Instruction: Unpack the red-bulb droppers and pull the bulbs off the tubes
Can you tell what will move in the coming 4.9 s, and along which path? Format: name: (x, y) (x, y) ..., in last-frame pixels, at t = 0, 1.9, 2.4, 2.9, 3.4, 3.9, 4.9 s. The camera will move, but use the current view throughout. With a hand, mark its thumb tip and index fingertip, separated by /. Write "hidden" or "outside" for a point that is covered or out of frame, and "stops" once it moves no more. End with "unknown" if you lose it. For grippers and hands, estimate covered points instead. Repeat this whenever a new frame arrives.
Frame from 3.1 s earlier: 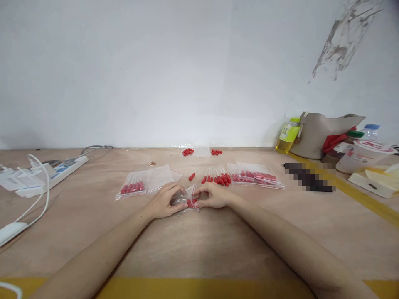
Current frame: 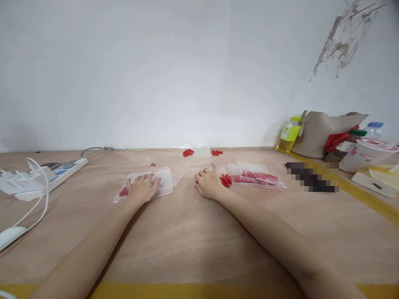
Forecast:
clear zip bag: (124, 190) (136, 185) (148, 186) (175, 188) (175, 203) (177, 213) (180, 216)
bunch of red-bulb droppers: hidden hidden hidden hidden (185, 204) (185, 212) (187, 211)
left hand: (160, 179)/(155, 176) (147, 172)/(137, 172) unknown
right hand: (195, 184)/(196, 179) (157, 219)/(157, 198) (146, 219)/(151, 196) (180, 202)/(191, 177) (194, 198)/(199, 191) (194, 204)/(204, 191) (203, 205)/(201, 204)

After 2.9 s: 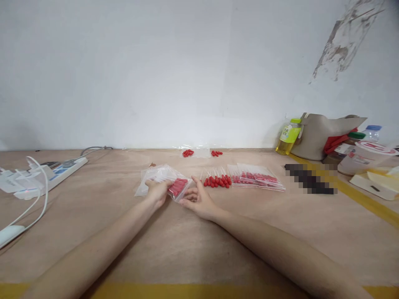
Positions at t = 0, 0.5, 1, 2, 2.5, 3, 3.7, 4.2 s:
clear zip bag: (176, 188) (177, 201) (178, 211) (180, 214) (180, 215) (179, 215) (183, 208) (186, 203)
bunch of red-bulb droppers: hidden (182, 195) (184, 203) hidden hidden hidden (189, 203) (191, 199)
bunch of red-bulb droppers: hidden (184, 204) (185, 213) (186, 212) (187, 212) (188, 213) (188, 213) (189, 208)
left hand: (173, 180)/(167, 174) (169, 207)/(162, 201) (188, 192)/(194, 190) (193, 195)/(197, 200) (197, 200)/(197, 204) unknown
right hand: (180, 202)/(190, 178) (193, 198)/(199, 192) (193, 205)/(203, 192) (202, 205)/(201, 205) (201, 203)/(200, 206) (203, 204)/(203, 212) (194, 209)/(194, 206) (192, 208)/(192, 199)

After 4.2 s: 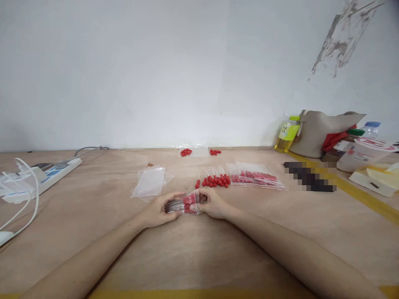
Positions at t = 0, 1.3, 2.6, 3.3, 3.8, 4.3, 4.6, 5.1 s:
bunch of red-bulb droppers: (190, 199) (215, 156) (207, 177) hidden hidden hidden hidden hidden
bunch of red-bulb droppers: (187, 208) (188, 208) (188, 208) (189, 211) (192, 207) (221, 167) (216, 163) (208, 177)
left hand: (179, 213)/(185, 193) (179, 211)/(184, 197) (179, 211)/(184, 197) (180, 219)/(186, 197) stops
right hand: (191, 208)/(191, 199) (218, 160)/(216, 157) (207, 180)/(203, 182) (195, 220)/(197, 212) (194, 213)/(193, 205) (224, 166)/(223, 164) (216, 166)/(213, 162) (203, 183)/(203, 176)

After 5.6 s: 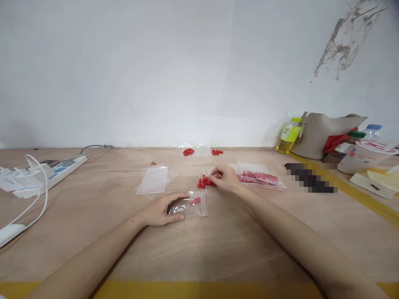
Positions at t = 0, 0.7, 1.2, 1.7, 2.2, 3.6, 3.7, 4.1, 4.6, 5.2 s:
clear zip bag: (188, 205) (187, 203) (186, 206) (179, 212) (154, 180) (151, 183) stops
clear zip bag: (266, 178) (266, 178) (266, 178) (266, 178) (266, 178) (268, 175) (269, 164) (225, 190) (197, 209) (197, 216)
red-bulb dropper: (192, 203) (200, 194) (205, 169) (195, 179) (195, 182) hidden hidden hidden hidden hidden
bunch of red-bulb droppers: hidden hidden hidden hidden hidden hidden hidden (233, 187) (198, 216) (198, 219)
left hand: (182, 218)/(189, 195) (183, 220)/(191, 196) (181, 195)/(178, 192) (174, 199)/(171, 200) (146, 181)/(142, 178) (193, 167)/(194, 170) (191, 167)/(193, 171) (184, 169)/(187, 167) (203, 201)/(209, 189) (207, 199)/(212, 200)
right hand: (209, 179)/(210, 178) (207, 194)/(210, 191) (206, 171)/(207, 170) (191, 183)/(196, 182) (223, 171)/(225, 174) (266, 172)/(267, 174) (272, 160)/(274, 161) (236, 167)/(240, 172) (209, 203)/(208, 197) (206, 204)/(211, 191)

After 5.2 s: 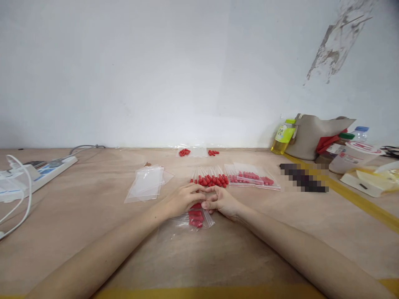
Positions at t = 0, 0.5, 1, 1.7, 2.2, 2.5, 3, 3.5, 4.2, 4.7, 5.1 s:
bunch of red-bulb droppers: hidden hidden hidden hidden hidden hidden hidden hidden (192, 209) (191, 207) (200, 203)
left hand: (202, 200)/(208, 202) (199, 201)/(203, 204) (197, 198)/(202, 203) (199, 199)/(203, 204) (197, 198)/(200, 205) (197, 198)/(200, 205) (202, 206)/(200, 209) (198, 203)/(199, 206) (181, 222)/(189, 199) (180, 218)/(186, 201) (180, 217)/(186, 202)
right hand: (202, 206)/(206, 192) (204, 206)/(206, 192) (202, 207)/(205, 194) (203, 207)/(203, 192) (207, 209)/(204, 196) (207, 210)/(203, 212) (208, 208)/(210, 212) (208, 211)/(207, 214) (200, 210)/(197, 207) (194, 217)/(195, 208) (203, 207)/(204, 203)

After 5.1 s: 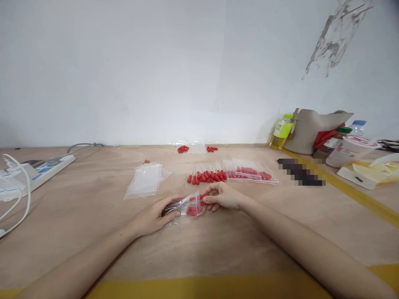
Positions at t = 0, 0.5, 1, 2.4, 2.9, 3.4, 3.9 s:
bunch of red-bulb droppers: (199, 199) (218, 176) (196, 172) hidden hidden hidden hidden
red-bulb dropper: (199, 204) (204, 199) (203, 197) (222, 161) (212, 174) hidden hidden
left hand: (179, 212)/(185, 198) (178, 213)/(184, 198) (179, 213)/(184, 199) (178, 219)/(185, 200) (177, 229)/(187, 203) stops
right hand: (201, 202)/(203, 199) (223, 170)/(221, 167) (194, 171)/(189, 170) (228, 162)/(229, 161) (210, 175)/(214, 174) (198, 213)/(196, 204) (194, 221)/(194, 210)

